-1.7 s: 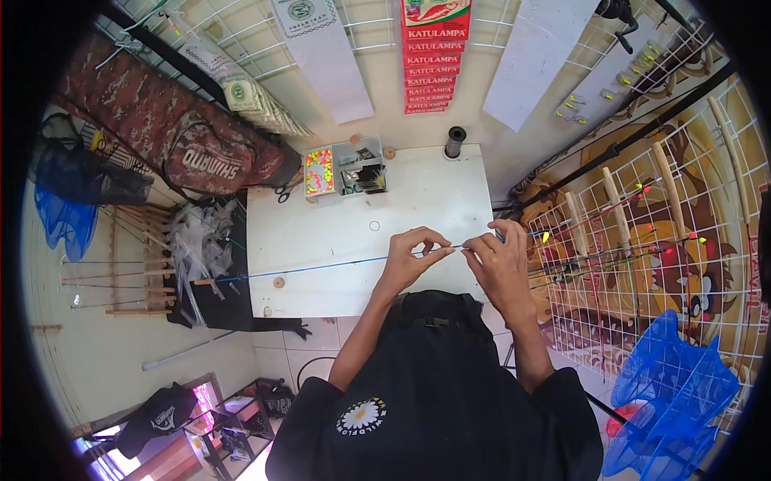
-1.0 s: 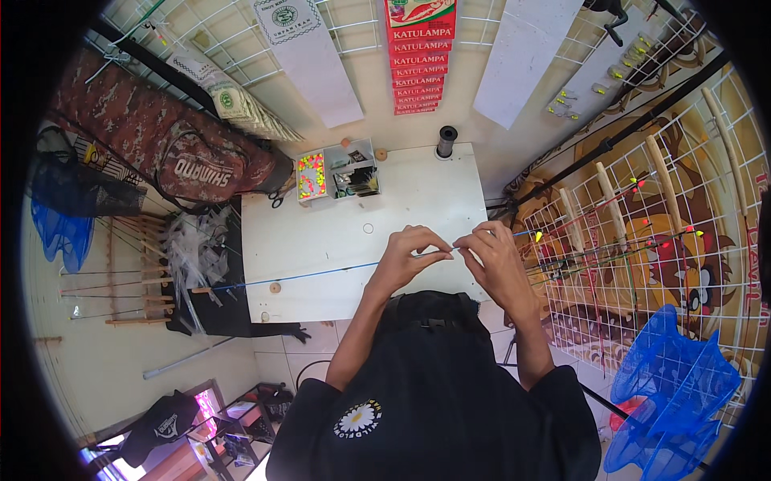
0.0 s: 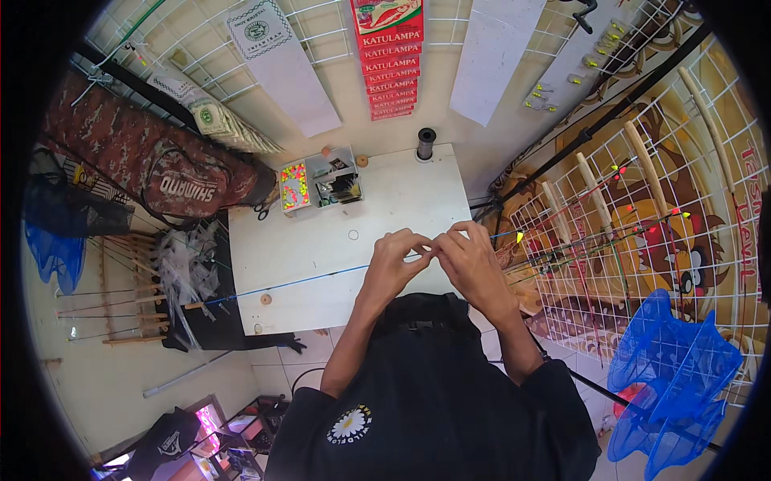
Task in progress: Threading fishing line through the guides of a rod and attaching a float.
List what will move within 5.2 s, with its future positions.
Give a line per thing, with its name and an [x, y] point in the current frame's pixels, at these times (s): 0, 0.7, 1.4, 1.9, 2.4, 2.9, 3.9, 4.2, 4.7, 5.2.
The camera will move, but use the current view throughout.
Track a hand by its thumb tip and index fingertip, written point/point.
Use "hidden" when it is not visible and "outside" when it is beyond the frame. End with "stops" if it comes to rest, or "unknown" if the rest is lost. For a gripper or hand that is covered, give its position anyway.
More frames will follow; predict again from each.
small yellow fishing float: [519, 238] [517, 226] [518, 221] [513, 225] [510, 228] [507, 228] [506, 231] stops
right hand: [445, 255]/[441, 247] [507, 236]/[529, 223] [516, 227]/[519, 219] [510, 228]/[515, 226] [502, 230]/[514, 232] [498, 233]/[509, 231] [497, 237]/[509, 223] [503, 237]/[515, 227] [499, 244]/[506, 232] [489, 241]/[504, 234]

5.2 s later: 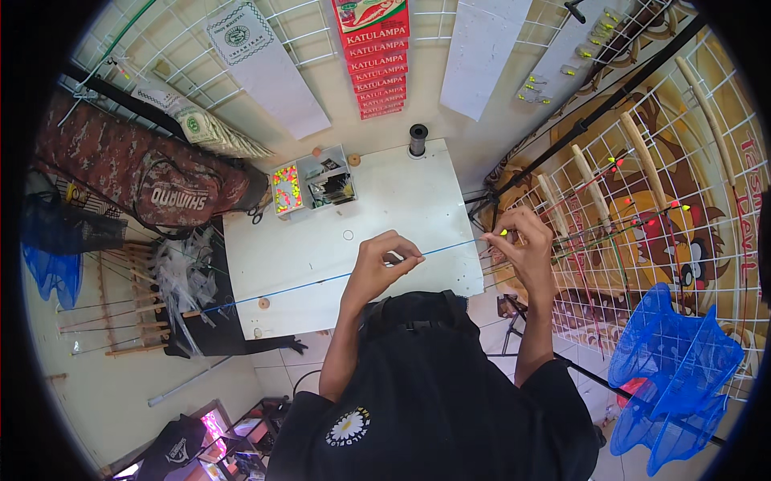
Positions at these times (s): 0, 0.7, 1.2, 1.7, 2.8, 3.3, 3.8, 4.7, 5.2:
left hand: [418, 259]/[417, 255] [419, 262]/[417, 260] [416, 261]/[414, 258] [414, 257]/[413, 254] [413, 249]/[408, 246] [412, 246]/[405, 244] [412, 245]/[405, 242] [413, 248]/[406, 246] [415, 252]/[409, 249]
right hand: [485, 239]/[499, 232] [484, 257]/[491, 232] [504, 248]/[496, 231] [496, 249]/[503, 215] [526, 237]/[524, 231] [546, 231]/[549, 224] [527, 225]/[532, 214] [496, 235]/[508, 225] [487, 237]/[504, 219]

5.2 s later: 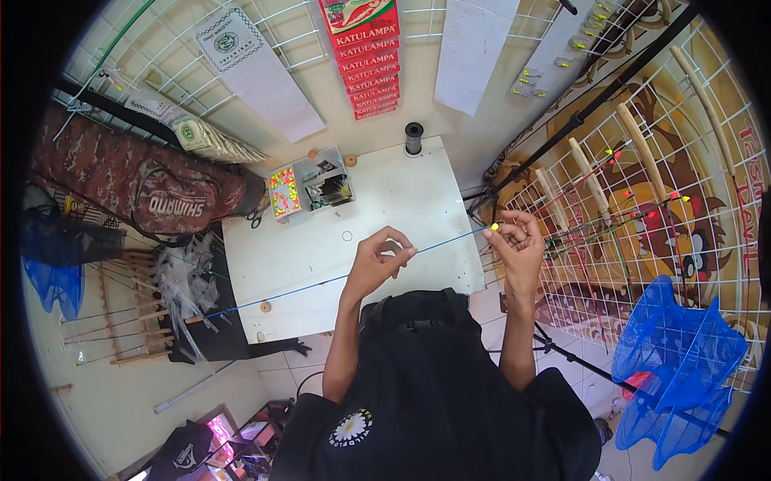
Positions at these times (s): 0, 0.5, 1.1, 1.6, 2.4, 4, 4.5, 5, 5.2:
small yellow fishing float: [494, 226] [490, 229] [485, 234] [484, 239] [482, 239] hidden hidden hidden [447, 247]
left hand: [414, 251]/[408, 248] [414, 252]/[407, 248] [409, 243]/[402, 242] [414, 254]/[405, 235] [418, 261]/[411, 243] [418, 276]/[423, 261] [418, 279]/[411, 274] [399, 254]/[396, 255] [400, 252]/[396, 253]
right hand: [485, 234]/[503, 215] [480, 235]/[502, 217] [474, 240]/[498, 219] [475, 246]/[495, 221] [473, 246]/[498, 227] [425, 284]/[422, 272] [431, 273]/[432, 266] [447, 260]/[448, 255] [446, 259]/[448, 251]

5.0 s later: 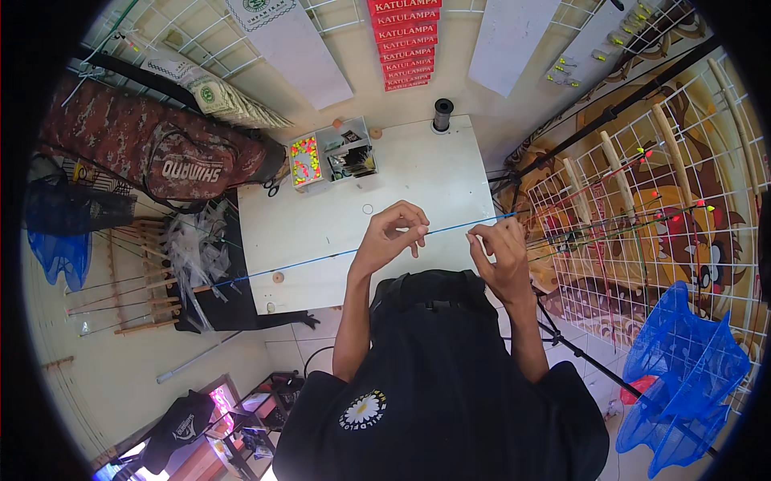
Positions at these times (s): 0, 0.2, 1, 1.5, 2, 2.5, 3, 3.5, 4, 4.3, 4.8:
thin blue fishing rod: [352, 250] [349, 251] [349, 250] [348, 249] [345, 252] [344, 252] [341, 252] [340, 254] stops
small yellow fishing float: hidden [475, 227] [479, 208] [481, 196] [489, 202] [486, 218] [482, 214] stops
left hand: [425, 230]/[422, 231] [426, 229]/[421, 229] [429, 234]/[428, 231] [432, 243]/[428, 237] [433, 250]/[431, 230] [418, 240]/[414, 233] [417, 243]/[413, 240] [418, 245]/[413, 242] [421, 247]/[414, 242] [416, 230]/[415, 224] [420, 231]/[422, 225]
right hand: [473, 241]/[475, 235] [473, 240]/[475, 231] [456, 242]/[459, 231] [466, 246]/[468, 226] [448, 245]/[444, 236] [443, 244]/[442, 234] [443, 244]/[435, 233] [442, 242]/[432, 233] stops

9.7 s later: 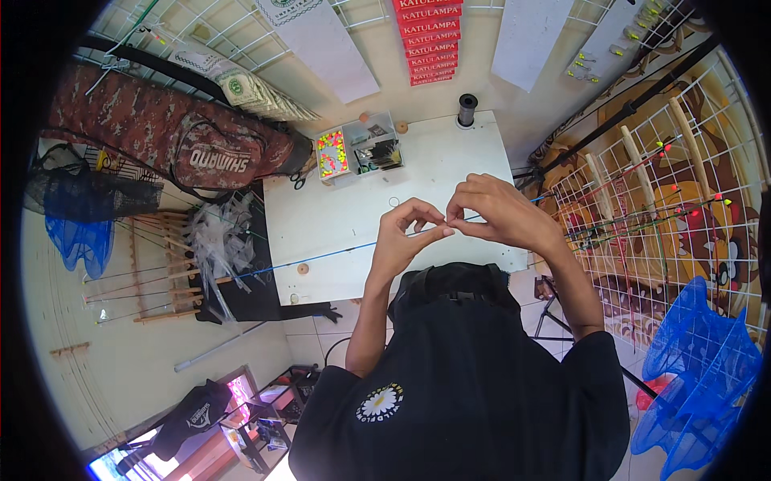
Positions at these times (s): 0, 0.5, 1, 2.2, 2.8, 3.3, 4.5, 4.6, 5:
left hand: [449, 234]/[439, 220] [454, 235]/[450, 224] [455, 232]/[451, 226] [445, 213]/[440, 214] [450, 224]/[444, 225] [446, 226]/[441, 226] [436, 219]/[435, 214] [437, 220]/[434, 211] [445, 236]/[435, 217]

